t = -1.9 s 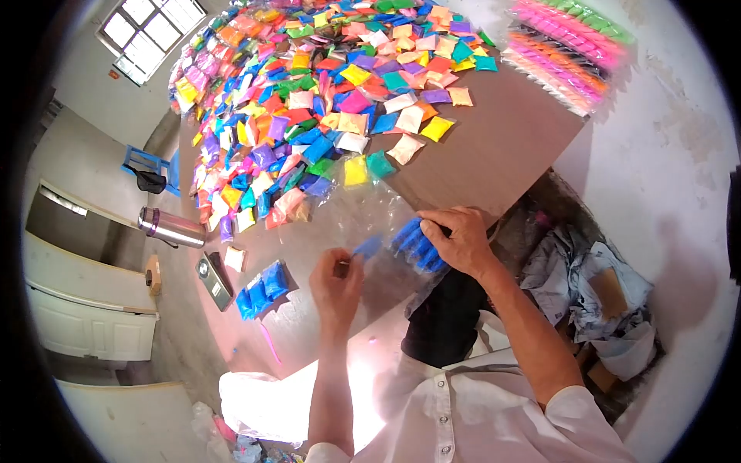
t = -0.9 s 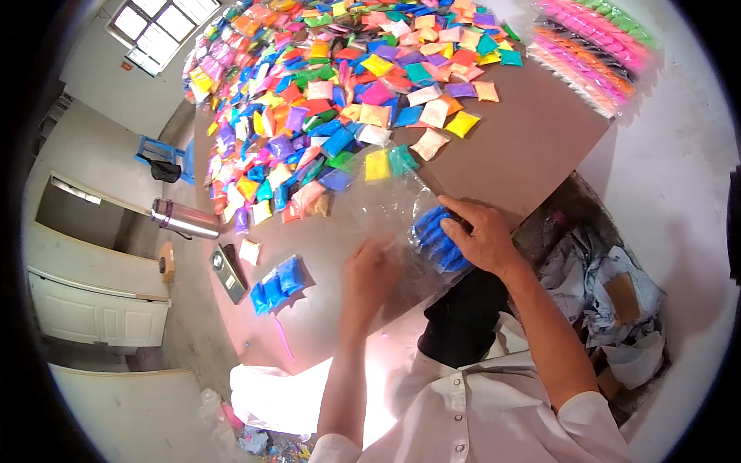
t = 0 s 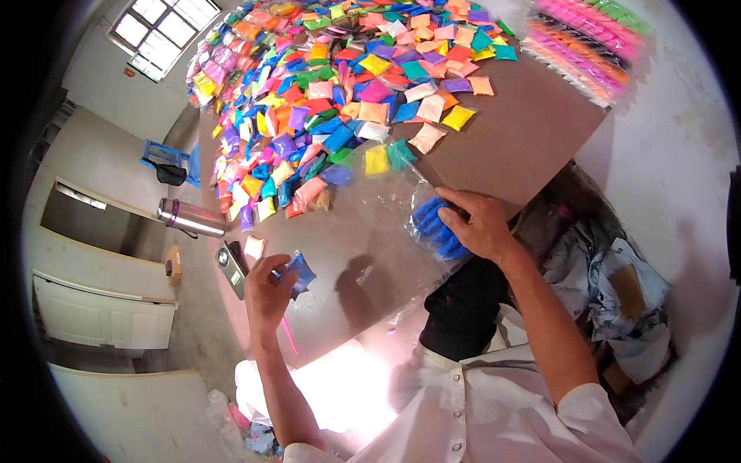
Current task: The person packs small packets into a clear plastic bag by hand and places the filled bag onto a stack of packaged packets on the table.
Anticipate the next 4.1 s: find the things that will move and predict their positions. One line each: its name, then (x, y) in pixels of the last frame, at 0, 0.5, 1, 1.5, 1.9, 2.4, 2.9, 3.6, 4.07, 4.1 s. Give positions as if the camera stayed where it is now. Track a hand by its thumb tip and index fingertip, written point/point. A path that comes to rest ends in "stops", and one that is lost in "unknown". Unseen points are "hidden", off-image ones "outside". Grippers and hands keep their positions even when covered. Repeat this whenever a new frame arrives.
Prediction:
small blue packet: (292, 271) (401, 213) (418, 202) (425, 206) (418, 207) hidden hidden hidden hidden hidden
small blue packet: hidden hidden hidden hidden (293, 270) (299, 263) (307, 271) (406, 201) (401, 203) (400, 203)
left hand: (294, 276)/(287, 259) (387, 231)/(378, 219) (398, 216)/(398, 204) (405, 224)/(402, 216) (393, 233)/(386, 223) (301, 270)/(298, 252) (300, 270)/(294, 255) (390, 222)/(389, 209) (382, 225)/(383, 212) (381, 224)/(383, 212)
right hand: (443, 212)/(442, 192) (443, 213)/(442, 192) (436, 209)/(436, 179) (435, 217)/(434, 190) (435, 217)/(434, 190) (435, 218)/(436, 189) (436, 218)/(436, 190) (433, 210)/(433, 178) (415, 220)/(412, 190) (414, 220)/(411, 189)

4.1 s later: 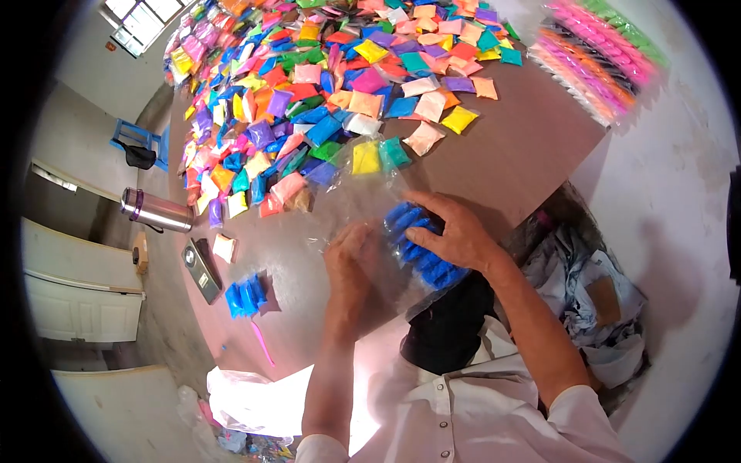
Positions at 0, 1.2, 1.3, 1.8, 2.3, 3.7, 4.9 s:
clear plastic bag: (388, 234) (386, 244) (387, 244) (383, 250) (385, 246) (381, 249) (383, 256)
small blue packet: hidden (252, 291) (252, 293) (325, 258) (382, 217) (390, 207) hidden
small blue packet: hidden hidden hidden (254, 288) (254, 288) (254, 288) (344, 224)
left hand: (370, 233)/(374, 220) (244, 299)/(241, 275) (245, 299)/(241, 277) (316, 268)/(310, 260) (363, 239)/(362, 226) (353, 227)/(358, 210) (341, 238)/(327, 226)
right hand: (411, 233)/(408, 197) (413, 234)/(412, 196) (412, 235)/(411, 196) (409, 250)/(404, 210) (412, 225)/(405, 197) (412, 223)/(404, 191) (407, 229)/(398, 198)

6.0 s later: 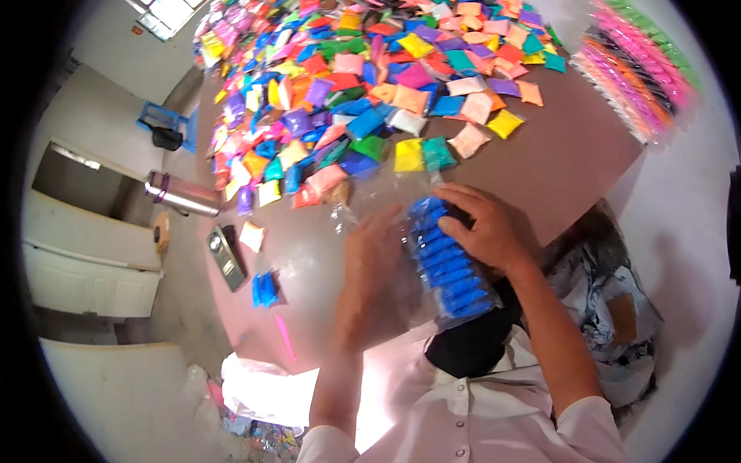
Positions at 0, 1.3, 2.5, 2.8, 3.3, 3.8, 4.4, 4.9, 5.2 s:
small blue packet: (269, 289) (371, 226) (416, 202) (416, 204) (417, 205) hidden hidden hidden hidden
small blue packet: (257, 291) (257, 291) (257, 291) (265, 284) (298, 291) (386, 209) (412, 187) (419, 181) (418, 180)
left hand: (396, 227)/(396, 211) (362, 232)/(358, 224) (383, 225)/(384, 211) (276, 271)/(266, 265) (300, 282)/(287, 275) (366, 216)/(361, 211) (383, 208)/(385, 201) (383, 202)/(389, 195) (387, 203)/(393, 191)

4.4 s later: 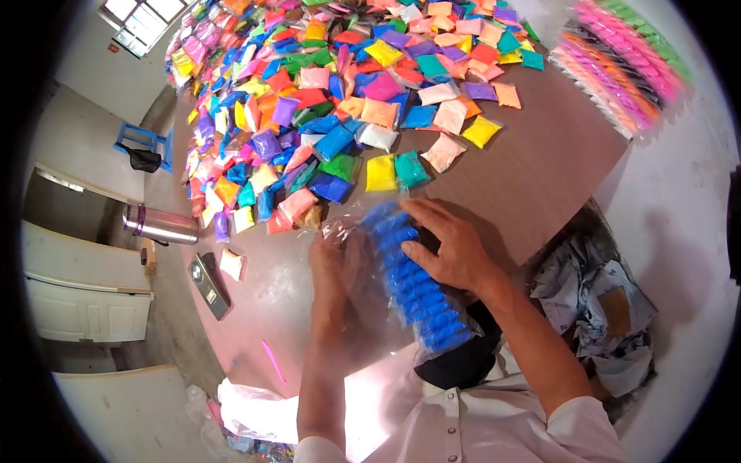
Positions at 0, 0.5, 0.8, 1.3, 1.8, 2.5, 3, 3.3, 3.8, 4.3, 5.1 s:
clear plastic bag: (394, 280) (393, 272) (392, 277) (386, 286) (340, 295) (332, 298) (330, 300) (334, 295) (332, 295) (330, 301) (325, 304)
left hand: (356, 232)/(358, 225) (357, 225)/(362, 217) (360, 227)/(366, 213) (382, 358)/(364, 332) (254, 308)/(240, 300) (300, 340)/(274, 325) (288, 332)/(275, 321) stops
right hand: (409, 245)/(407, 204) (408, 243)/(408, 201) (409, 243)/(408, 202) (409, 242)/(412, 207) (408, 335)/(414, 301) (382, 263)/(375, 227) (376, 292)/(373, 264) (395, 301)/(389, 282) (375, 302)/(365, 286) (355, 306)/(339, 289) (324, 305)/(311, 284)

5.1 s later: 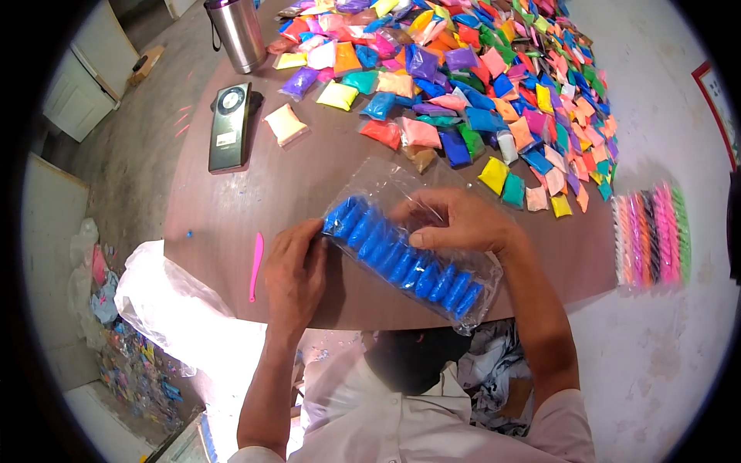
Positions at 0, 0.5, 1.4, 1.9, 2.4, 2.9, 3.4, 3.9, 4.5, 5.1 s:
clear plastic bag: (409, 245) (407, 247) (406, 249) (420, 252) (425, 256) (424, 258) (419, 257) (417, 255) (423, 253) (465, 276)
left hand: (321, 242)/(318, 223) (318, 242)/(318, 223) (313, 246)/(317, 225) (320, 245)/(321, 224) (318, 239)/(318, 221) (318, 237)/(318, 219) (313, 236)/(315, 220) (315, 240)/(313, 222) (320, 242)/(319, 224) (334, 284)/(333, 264)
right hand: (415, 246)/(399, 215) (406, 235)/(381, 209) (383, 211)/(360, 188) (489, 255)/(496, 220) (475, 291)/(462, 268) (462, 285)/(448, 259) (443, 280)/(428, 250) (427, 265)/(409, 231) (428, 246)/(418, 209) (463, 339)/(493, 308)

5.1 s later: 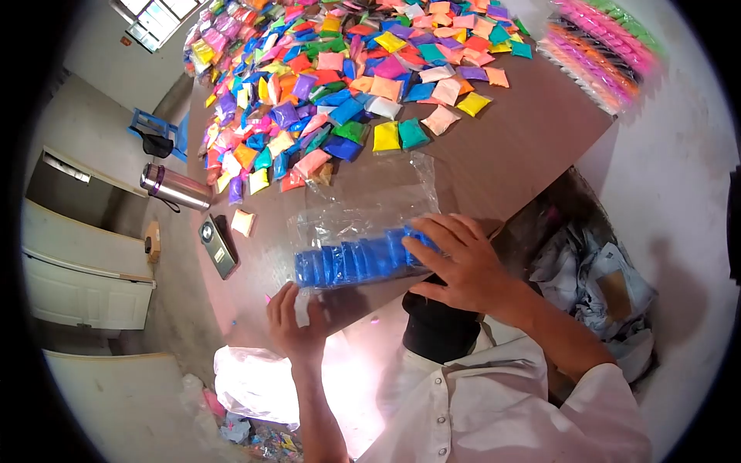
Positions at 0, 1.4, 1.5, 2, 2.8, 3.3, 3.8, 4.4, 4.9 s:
clear plastic bag: (366, 237) (371, 252) (372, 253) (386, 247) (391, 238) (388, 236) (369, 238) (363, 245) (365, 244)
left hand: (305, 298)/(292, 286) (349, 277)/(321, 249) (349, 279)/(321, 250) (342, 272)/(323, 250) (359, 262)/(352, 247) (357, 262)/(350, 248) (365, 289)/(344, 259) (348, 301)/(317, 275) (320, 290)/(303, 270)
right hand: (419, 285)/(411, 245) (400, 285)/(393, 234) (397, 290)/(391, 235) (362, 292)/(356, 251) (433, 282)/(437, 231) (418, 297)/(419, 232) (405, 287)/(395, 246) stops

